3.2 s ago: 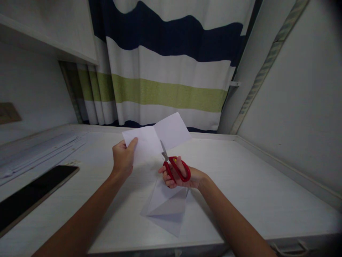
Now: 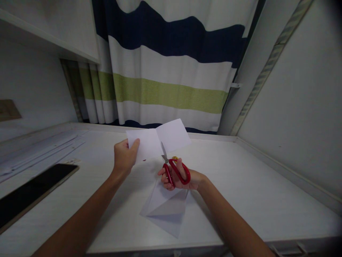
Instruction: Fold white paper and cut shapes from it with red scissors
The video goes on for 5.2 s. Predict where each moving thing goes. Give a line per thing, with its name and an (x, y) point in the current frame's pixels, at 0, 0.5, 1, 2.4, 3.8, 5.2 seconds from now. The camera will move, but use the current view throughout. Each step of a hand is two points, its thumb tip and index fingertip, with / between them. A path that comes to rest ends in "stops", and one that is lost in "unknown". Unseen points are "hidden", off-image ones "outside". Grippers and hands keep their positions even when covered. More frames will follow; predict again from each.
right hand: (177, 156)/(161, 173) (177, 156)/(160, 174) (176, 156)/(161, 174) (172, 159)/(165, 170) (171, 159)/(165, 172) (171, 160)/(168, 171)

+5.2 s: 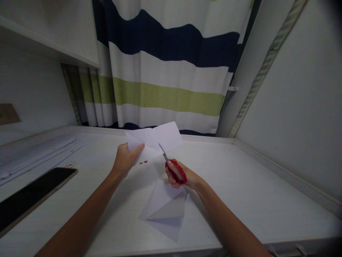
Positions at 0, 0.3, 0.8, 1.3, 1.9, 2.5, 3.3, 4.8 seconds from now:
white paper sheet: (153, 141) (152, 142) (152, 141) (145, 137) (142, 142) (152, 147) (157, 149) (157, 150)
left hand: (146, 146)/(145, 149) (146, 146)/(144, 150) (145, 145)/(143, 149) (134, 142)/(132, 146) (130, 143)/(129, 148) (142, 147)/(139, 153) (149, 153)/(150, 152) (152, 155)/(155, 151)
right hand: (170, 162)/(167, 173) (170, 163)/(168, 175) (170, 163)/(168, 175) (166, 168)/(164, 179) (169, 175)/(164, 172) (173, 164)/(164, 180) (177, 162)/(163, 175) (178, 158)/(162, 172)

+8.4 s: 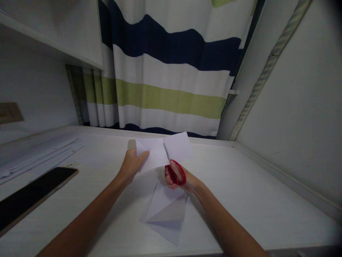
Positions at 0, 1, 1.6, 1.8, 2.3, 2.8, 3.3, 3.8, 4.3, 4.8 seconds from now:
red scissors: (174, 170) (174, 170) (173, 168) (172, 170) (172, 173) (175, 165) (174, 170) (174, 169) (179, 167) (181, 167)
white paper sheet: (158, 151) (157, 151) (153, 153) (150, 153) (149, 151) (150, 152) (151, 153) (155, 157) (159, 160) (161, 162)
left hand: (151, 152)/(151, 152) (150, 152)/(151, 152) (150, 152)/(149, 153) (147, 151)/(146, 153) (142, 149)/(141, 151) (144, 149)/(142, 153) (145, 150)/(143, 154) (151, 154)/(149, 155) (156, 159)/(159, 156) (158, 160)/(161, 158)
right hand: (172, 162)/(166, 175) (172, 162)/(167, 175) (173, 162)/(165, 174) (174, 165)/(165, 177) (173, 170)/(165, 179) (170, 161)/(171, 165) (171, 168)/(166, 172) (178, 159)/(167, 173) (179, 156)/(168, 169) (179, 155)/(167, 168)

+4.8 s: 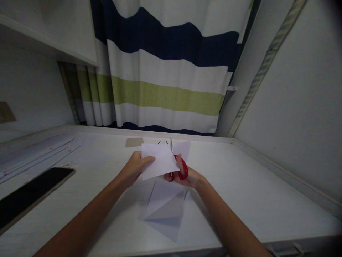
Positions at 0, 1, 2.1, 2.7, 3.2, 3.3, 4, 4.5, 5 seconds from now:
red scissors: (179, 164) (179, 165) (178, 162) (177, 162) (175, 161) (176, 161) (174, 164) (186, 157) (193, 158)
white paper sheet: (159, 160) (160, 161) (158, 161) (158, 162) (158, 161) (159, 161) (157, 170) (149, 161) (150, 155)
white paper offcut: (183, 150) (180, 149) hidden hidden hidden hidden hidden (174, 156) (174, 156)
left hand: (156, 158)/(159, 156) (157, 159)/(159, 157) (155, 159)/(156, 158) (154, 161)/(154, 162) (154, 155)/(157, 158) (153, 154)/(157, 159) (151, 161)/(152, 158) (142, 157)/(144, 152) (141, 153)/(145, 150)
right hand: (177, 152)/(165, 166) (178, 153)/(166, 168) (174, 157)/(171, 171) (171, 158)/(173, 165) (168, 163)/(171, 166) (168, 163)/(171, 164) (168, 165)/(170, 167) (185, 160)/(184, 157) (193, 161)/(194, 160)

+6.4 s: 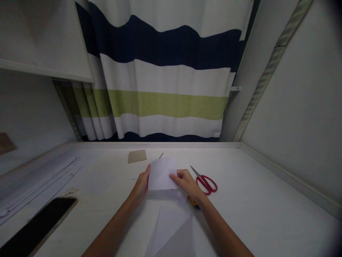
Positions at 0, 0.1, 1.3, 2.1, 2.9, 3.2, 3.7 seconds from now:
white paper sheet: (162, 174) (164, 178) (170, 195) (169, 191) (168, 190) (170, 180) (167, 177)
left hand: (154, 166)/(163, 170) (158, 173)/(164, 173) (168, 187)/(169, 191) (165, 184)/(167, 188) (162, 184)/(164, 184) (162, 179)/(162, 177) (162, 177)/(160, 179)
right hand: (171, 174)/(174, 183) (170, 176)/(172, 185) (173, 173)/(173, 180) (171, 181)/(170, 186) (176, 181)/(168, 178) (179, 174)/(172, 171) (179, 178)/(170, 173)

